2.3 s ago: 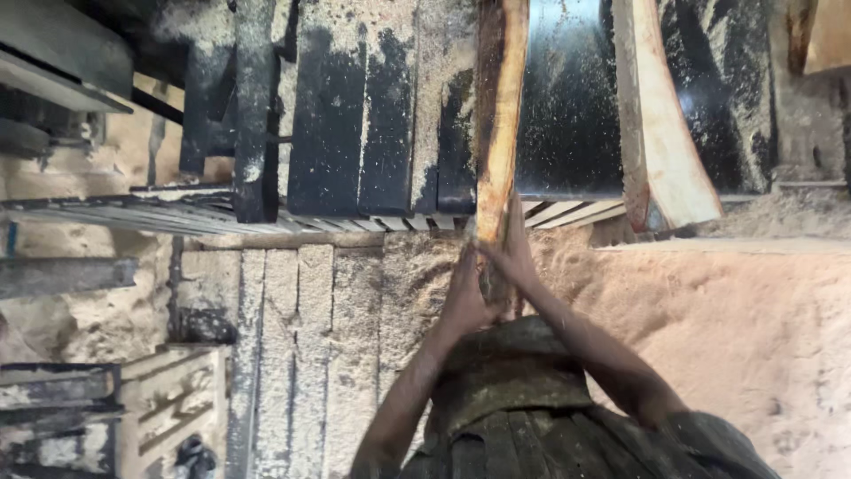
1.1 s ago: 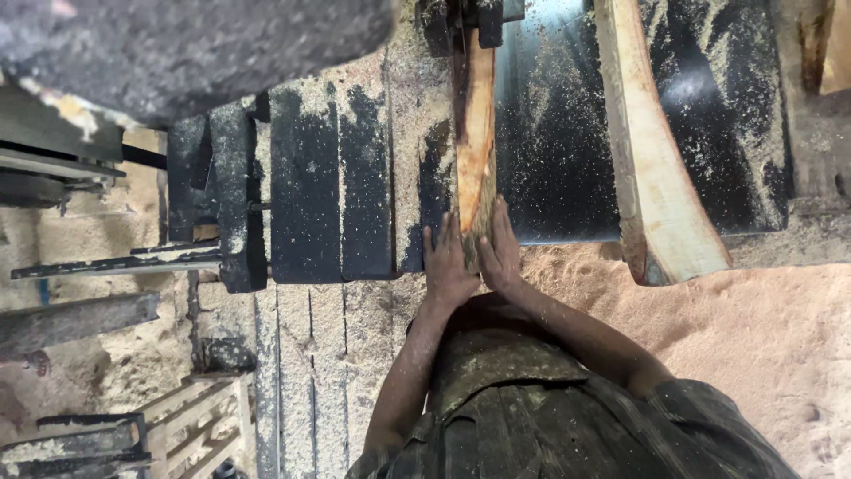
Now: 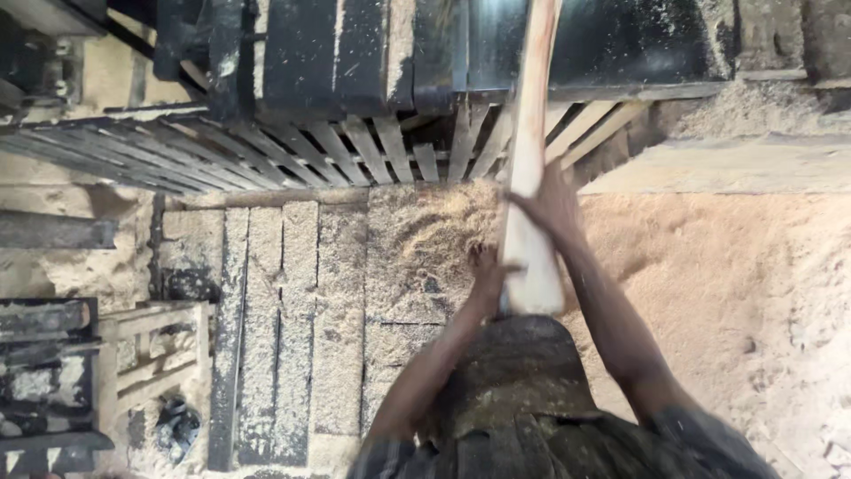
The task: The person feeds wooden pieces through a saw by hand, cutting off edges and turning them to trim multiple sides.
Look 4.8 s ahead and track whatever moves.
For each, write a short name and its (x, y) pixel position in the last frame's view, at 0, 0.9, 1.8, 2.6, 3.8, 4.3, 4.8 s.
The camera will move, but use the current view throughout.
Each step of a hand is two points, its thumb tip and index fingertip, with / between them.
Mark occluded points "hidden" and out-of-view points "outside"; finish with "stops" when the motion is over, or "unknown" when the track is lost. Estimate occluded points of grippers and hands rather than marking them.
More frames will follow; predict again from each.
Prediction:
narrow golden wood piece with bark: hidden hidden outside outside outside outside (571, 3)
pale flared wood piece: (532, 146) (470, 175) (447, 29) outside outside outside outside
left hand: (523, 267)/(516, 246) (467, 356)/(466, 322) (437, 199)/(442, 178) (456, 176)/(416, 130) (458, 0)/outside (439, 38)/outside (576, 113)/(568, 109)
right hand: (504, 192)/(548, 166) (443, 270)/(493, 213) (418, 115)/(467, 64) (443, 123)/(472, 81) outside outside (559, 42)/outside

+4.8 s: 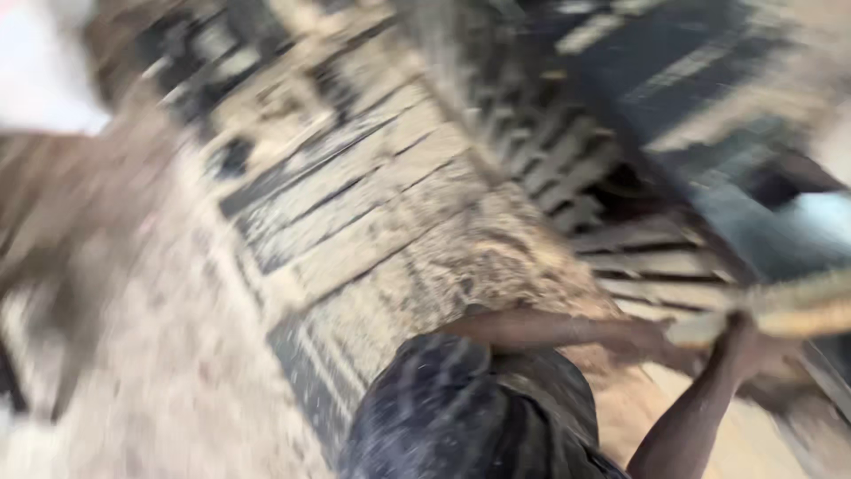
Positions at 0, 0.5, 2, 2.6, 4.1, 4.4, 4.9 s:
narrow golden wood piece with bark: (785, 313) (684, 396) (715, 316) (763, 284) (823, 267) (827, 261) outside
left hand: (683, 364)/(677, 348) (609, 428)/(609, 421) (533, 404)/(559, 369) (585, 366)/(606, 338) (617, 341)/(643, 307) (636, 335)/(662, 295) (685, 309)/(729, 269)
right hand: (736, 312)/(795, 317) (689, 377)/(747, 381) (600, 344)/(659, 344) (650, 312)/(709, 315) (642, 330)/(682, 334) (667, 326)/(706, 325) (729, 299)/(770, 295)

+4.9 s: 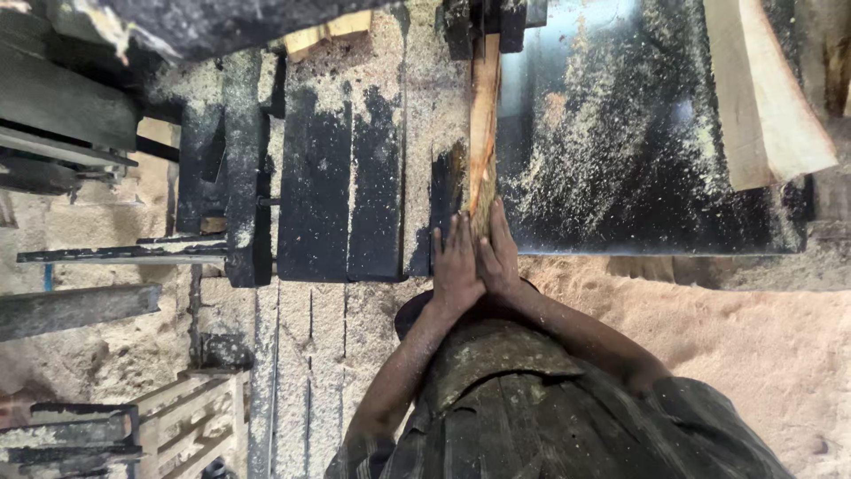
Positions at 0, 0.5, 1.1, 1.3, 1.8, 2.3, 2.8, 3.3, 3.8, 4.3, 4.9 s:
narrow golden wood piece with bark: (483, 120) (490, 85) (475, 128) (475, 128) hidden hidden hidden hidden hidden hidden hidden
pale flared wood piece: (762, 93) (762, 93) (637, 158) (565, 261) (491, 370) (475, 371) (473, 302) (468, 250) (463, 185) (475, 187) (469, 132)
left hand: (492, 263)/(464, 220) (494, 180)/(473, 132) (541, 315)/(508, 277) (543, 337)/(530, 308) outside/(498, 445) outside/(490, 447) (488, 464)/(486, 414) (469, 403)/(473, 358) (464, 290)/(462, 266) (479, 311)/(458, 282) (457, 211)/(450, 192)
right hand: (484, 240)/(495, 207) (487, 138)/(501, 109) (605, 200)/(667, 164) (547, 315)/(586, 291) (477, 417)/(509, 358) (469, 411)/(498, 344) (464, 371)/(494, 306) (444, 308)/(480, 256) (439, 205)/(469, 160) (476, 285)/(500, 246) (467, 187)/(496, 158)

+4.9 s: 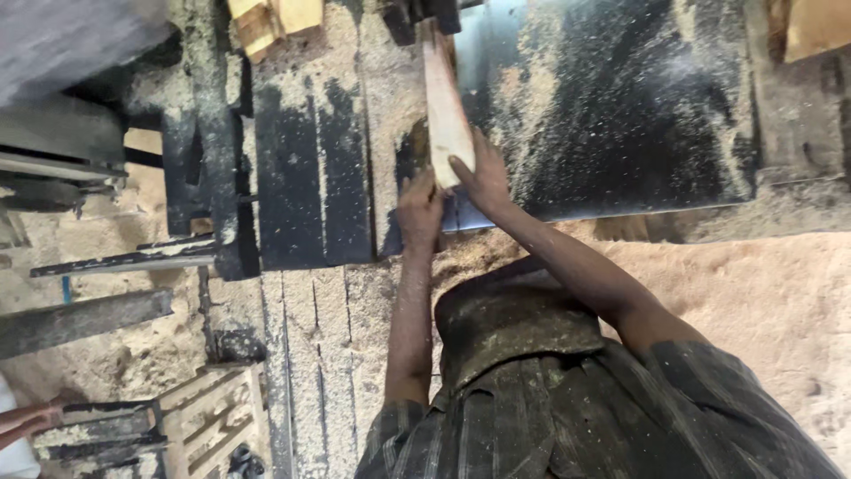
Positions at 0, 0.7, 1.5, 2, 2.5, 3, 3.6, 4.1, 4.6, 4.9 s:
pale flared wood piece: (445, 106) (451, 86) hidden hidden hidden hidden hidden hidden hidden hidden
slim amber wood slat: (816, 27) (789, 41) (565, 275) (472, 295) (460, 251) (449, 200) (440, 143) (439, 116) (476, 126) (472, 100)
left hand: (446, 188)/(436, 171) (461, 231)/(428, 203) (548, 378)/(538, 341) (483, 375)/(509, 368) (463, 346)/(493, 343) (413, 300)/(386, 291) (481, 264)/(430, 211) (482, 218)/(429, 171) (475, 238)/(466, 212) (464, 187)/(463, 167)
right hand: (452, 163)/(477, 129) (738, 54)/(807, 17) (572, 372)/(583, 324) (468, 354)/(491, 284) (457, 317)/(478, 250) (446, 282)/(471, 215) (433, 198)/(462, 139) (432, 147)/(460, 100) (487, 240)/(496, 210) (482, 192)/(487, 167)

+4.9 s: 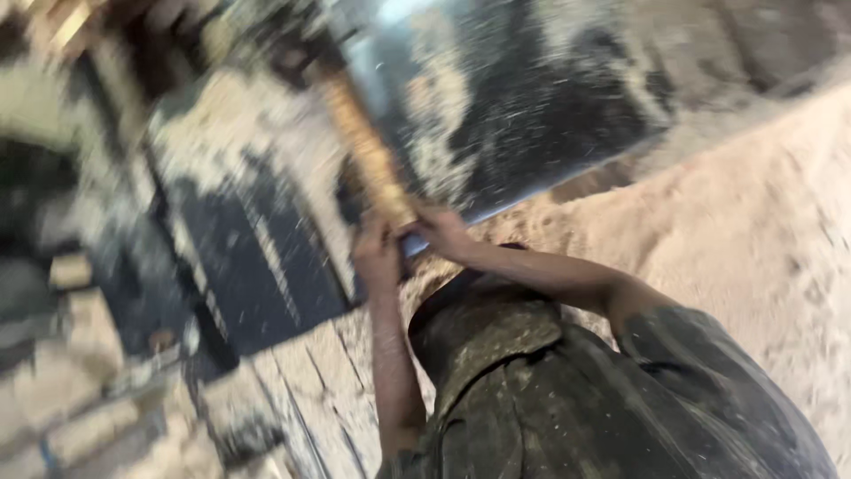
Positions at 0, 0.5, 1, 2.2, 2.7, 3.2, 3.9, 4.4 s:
slim amber wood slat: (364, 146) (324, 132) (324, 132) hidden hidden hidden hidden hidden
yellow plank with brown stains: hidden outside outside (556, 222) (498, 303) (463, 299) (412, 228) (389, 187)
left hand: (392, 231)/(382, 212) (385, 239)/(343, 224) (393, 233)/(354, 217) (560, 313)/(554, 302) (568, 443)/(542, 390) (544, 452)/(497, 410) (485, 378)/(437, 345) (446, 316)/(392, 275)
right hand: (411, 228)/(405, 203) (496, 38)/outside outside (587, 233)/(579, 218) (535, 371)/(544, 316) (497, 368)/(504, 312) (490, 374)/(464, 289) (445, 296)/(426, 221)

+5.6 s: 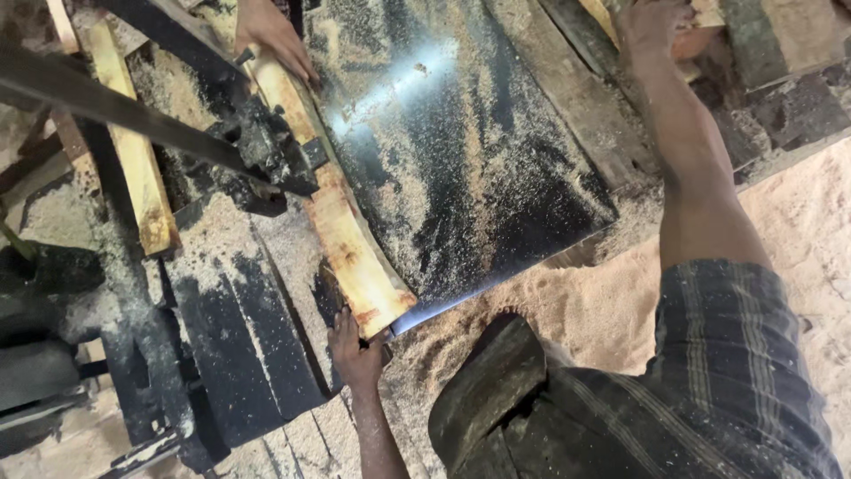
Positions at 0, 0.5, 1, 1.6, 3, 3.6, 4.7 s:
curved orange plank: hidden (610, 102) (558, 246) (486, 346) (352, 285) (344, 267) (305, 223)
left hand: (384, 331)/(351, 310) (373, 323)/(351, 312) (464, 346)/(444, 325) (533, 461)/(517, 427) (438, 435)/(388, 397) (418, 390)/(364, 345) (323, 276)/(310, 260)

